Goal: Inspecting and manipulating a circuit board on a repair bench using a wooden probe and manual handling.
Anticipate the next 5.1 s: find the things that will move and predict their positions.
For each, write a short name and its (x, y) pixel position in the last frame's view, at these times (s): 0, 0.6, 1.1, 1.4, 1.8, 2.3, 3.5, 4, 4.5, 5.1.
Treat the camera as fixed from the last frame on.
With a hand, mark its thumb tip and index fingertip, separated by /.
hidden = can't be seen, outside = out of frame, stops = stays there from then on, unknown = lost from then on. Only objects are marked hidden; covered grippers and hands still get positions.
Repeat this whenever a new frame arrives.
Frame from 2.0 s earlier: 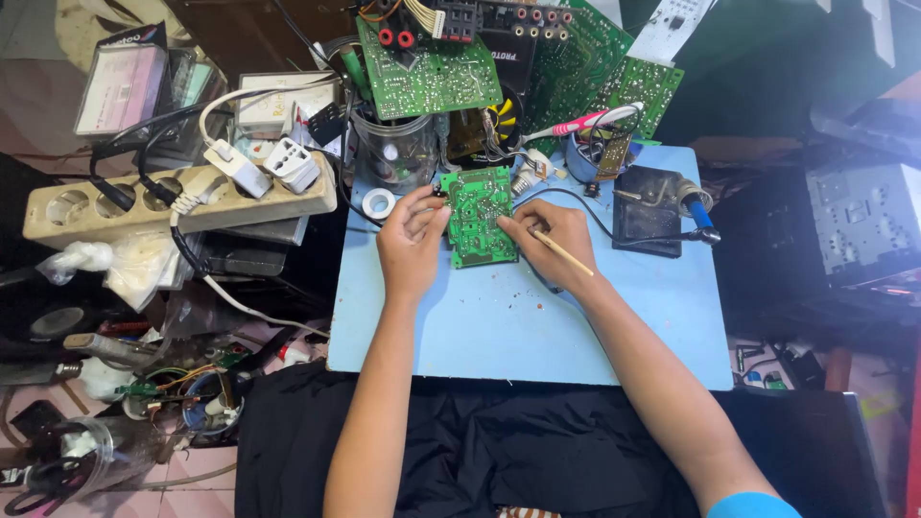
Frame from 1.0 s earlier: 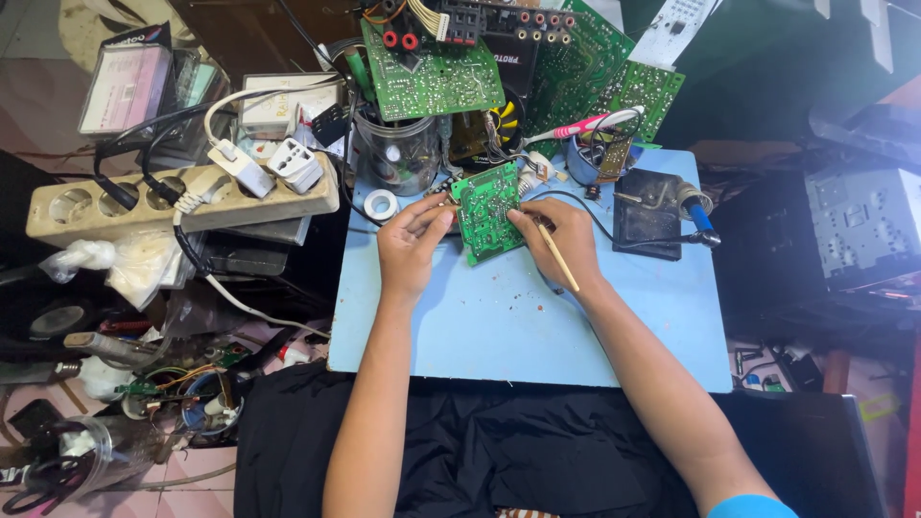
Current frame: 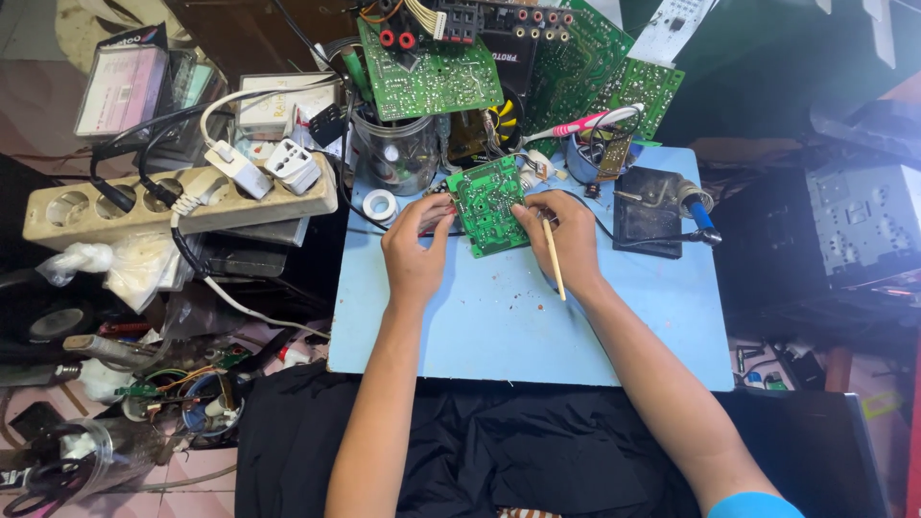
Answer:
small green circuit board with red lead wires: (489, 207) (502, 194) (499, 199) (508, 196) (516, 200) (512, 201) (524, 187) (526, 193) (527, 197) (526, 207)
wooden probe stick: (554, 259) (569, 256) (588, 252) (579, 252) (562, 245) (552, 249) (528, 291) (526, 291) (522, 293) (532, 298)
left hand: (448, 214)/(446, 196) (430, 215)/(430, 203) (448, 216)/(440, 200) (454, 215)/(455, 211) (477, 232)/(473, 220) (477, 238)/(471, 217) (488, 254)/(478, 222) (480, 228)/(469, 219) (464, 223)/(457, 210) (464, 220)/(454, 212)
right hand: (517, 207)/(524, 206) (529, 197)/(533, 199) (525, 201)/(527, 205) (535, 193)/(539, 193) (543, 192)/(546, 184) (541, 192)/(542, 183) (502, 221)/(497, 219) (500, 219)/(493, 220) (499, 220)/(491, 220) (491, 229)/(484, 230)

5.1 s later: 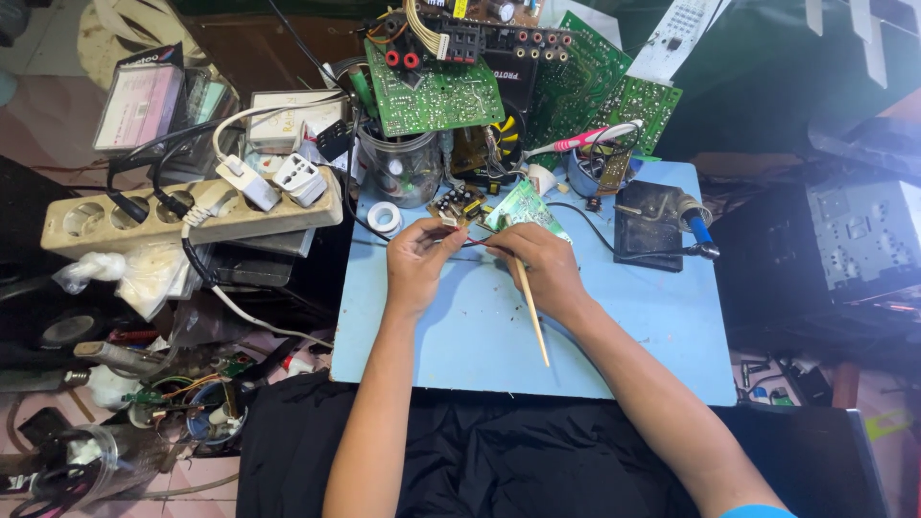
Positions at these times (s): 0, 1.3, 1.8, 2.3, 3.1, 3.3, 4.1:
wooden probe stick: (532, 311) (511, 312) (513, 304) (536, 301) (528, 303) (538, 302) (541, 304)
left hand: (466, 233)/(456, 225) (470, 237)/(459, 211) (476, 254)/(468, 246) (469, 242)/(460, 220) (458, 232)/(460, 217) (461, 232)/(465, 223) (467, 235)/(467, 229)
right hand: (492, 242)/(485, 243) (495, 244)/(489, 236) (502, 235)/(495, 233) (509, 231)/(505, 223) (491, 240)/(489, 234) (494, 240)/(491, 240) (500, 235)/(499, 238)

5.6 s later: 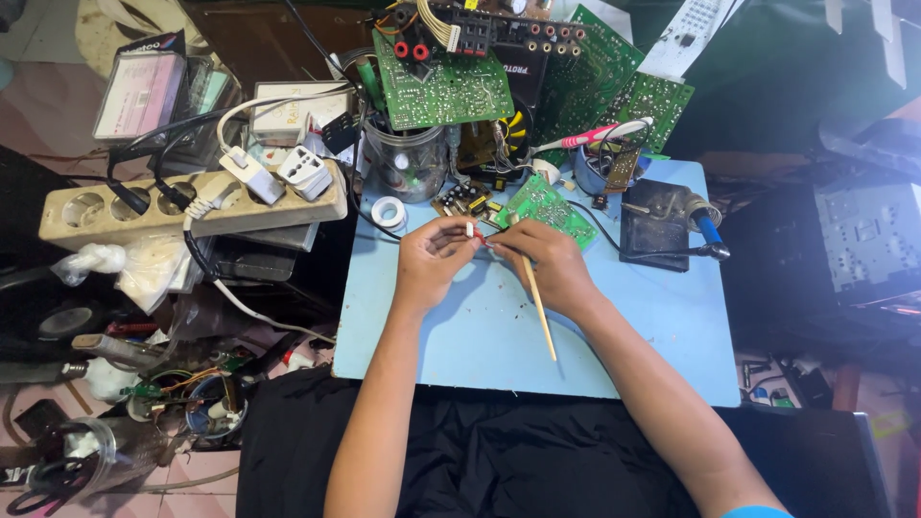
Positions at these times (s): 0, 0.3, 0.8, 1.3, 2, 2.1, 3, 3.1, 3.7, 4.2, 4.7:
small green circuit board with red lead wires: (547, 216) (546, 217) (531, 215) (531, 214) (519, 241) (520, 246) (529, 254) (525, 267) (524, 266) (528, 264) (533, 261)
left hand: (480, 240)/(471, 220) (477, 244)/(473, 225) (470, 241)/(473, 232) (477, 236)/(473, 230) (474, 231)/(474, 225) (472, 232)/(473, 226) (459, 221)/(464, 218) (463, 222)/(470, 221) (463, 225)/(470, 224) (485, 239)/(487, 238) (459, 224)/(462, 220)

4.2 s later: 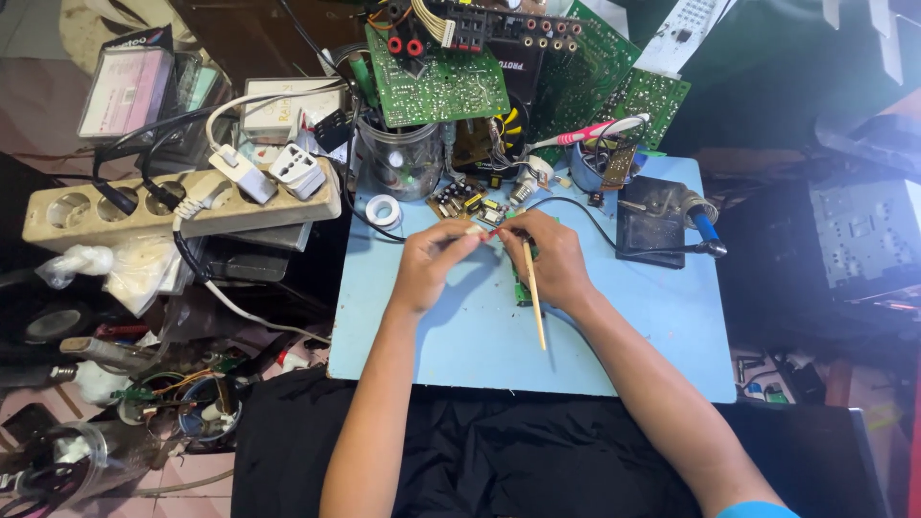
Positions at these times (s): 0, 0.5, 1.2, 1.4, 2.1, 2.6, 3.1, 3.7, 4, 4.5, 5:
small green circuit board with red lead wires: (525, 262) (530, 259) (541, 262) (543, 262) (543, 264) (558, 273) stops
left hand: (481, 237)/(483, 236) (455, 222)/(458, 218) (478, 233)/(482, 232) (479, 235)/(477, 225) (478, 237)/(482, 233) (476, 234)/(479, 224) (478, 238)/(478, 233) stops
right hand: (503, 231)/(500, 227) (494, 240)/(494, 239) (488, 241)/(489, 237) (490, 242)/(488, 239) (492, 242)/(490, 239) (495, 240)/(494, 242) (491, 246)/(486, 247) (496, 237)/(495, 237) stops

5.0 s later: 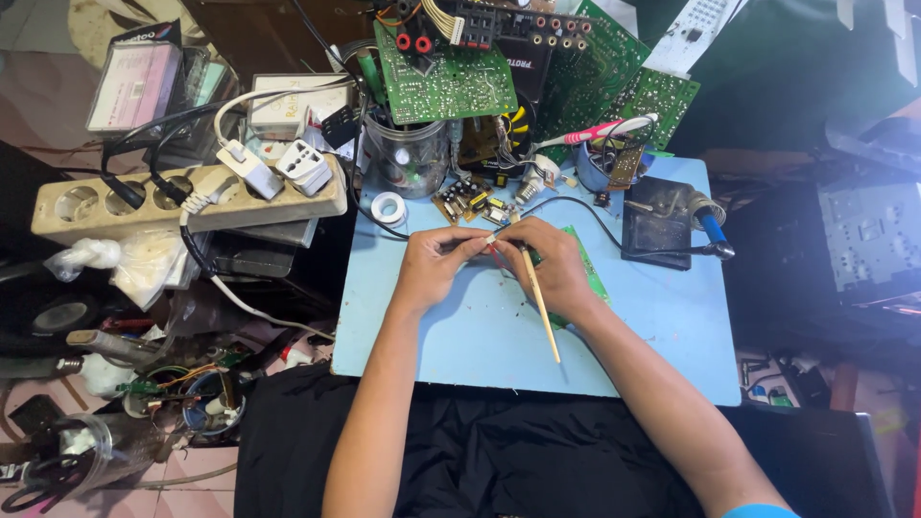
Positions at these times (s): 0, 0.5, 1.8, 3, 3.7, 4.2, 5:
wooden probe stick: (541, 305) (537, 303) (545, 301) (564, 296) (562, 296) (549, 302) (559, 307)

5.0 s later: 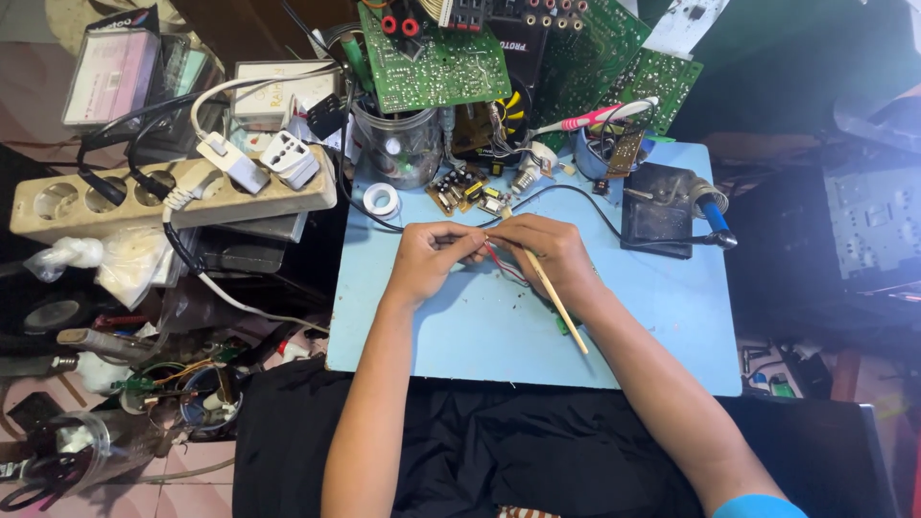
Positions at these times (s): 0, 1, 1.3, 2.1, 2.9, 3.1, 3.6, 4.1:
small green circuit board with red lead wires: (561, 282) (570, 277) (568, 274) (571, 275) (576, 287) (578, 281) stops
wooden probe stick: (555, 301) (562, 287) (549, 290) (557, 291) (566, 288) (550, 291) (534, 296) (539, 293)
left hand: (484, 239)/(486, 234) (484, 228)/(483, 222) (484, 228)/(482, 219) (486, 232)/(484, 224) (489, 240)/(487, 231) (490, 230)/(485, 220) (226, 126)/(204, 113) (185, 92)/(175, 83)
right hand: (497, 235)/(486, 237) (502, 226)/(495, 218) stops

